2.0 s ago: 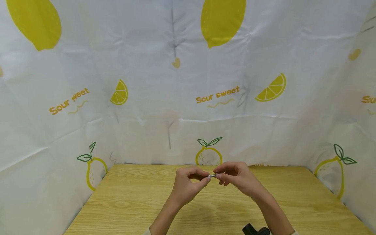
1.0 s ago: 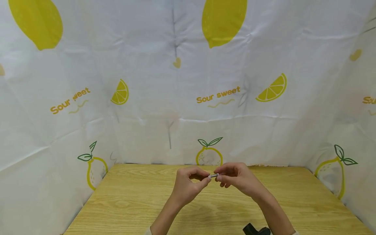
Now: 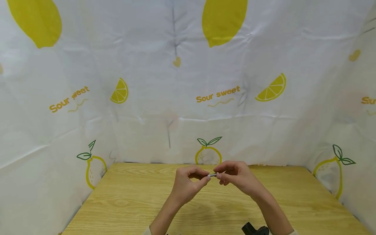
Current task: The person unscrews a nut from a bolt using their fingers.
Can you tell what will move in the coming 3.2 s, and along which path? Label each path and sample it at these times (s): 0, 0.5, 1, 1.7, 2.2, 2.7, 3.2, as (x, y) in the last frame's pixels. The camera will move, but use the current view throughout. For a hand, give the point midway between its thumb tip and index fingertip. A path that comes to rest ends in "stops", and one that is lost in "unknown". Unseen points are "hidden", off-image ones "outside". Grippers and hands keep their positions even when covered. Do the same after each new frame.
silver metal bolt: (212, 175) (212, 174) (212, 175) (214, 176) (214, 185) (205, 192) (204, 192)
small silver nut: (217, 174) (217, 173) (217, 173) (223, 171) (227, 169) (226, 171) (224, 173)
left hand: (215, 178) (215, 178) (215, 178) (217, 179) (217, 187) (208, 192) (206, 195)
right hand: (220, 175) (220, 174) (221, 175) (226, 172) (230, 170) (230, 172) (227, 175)

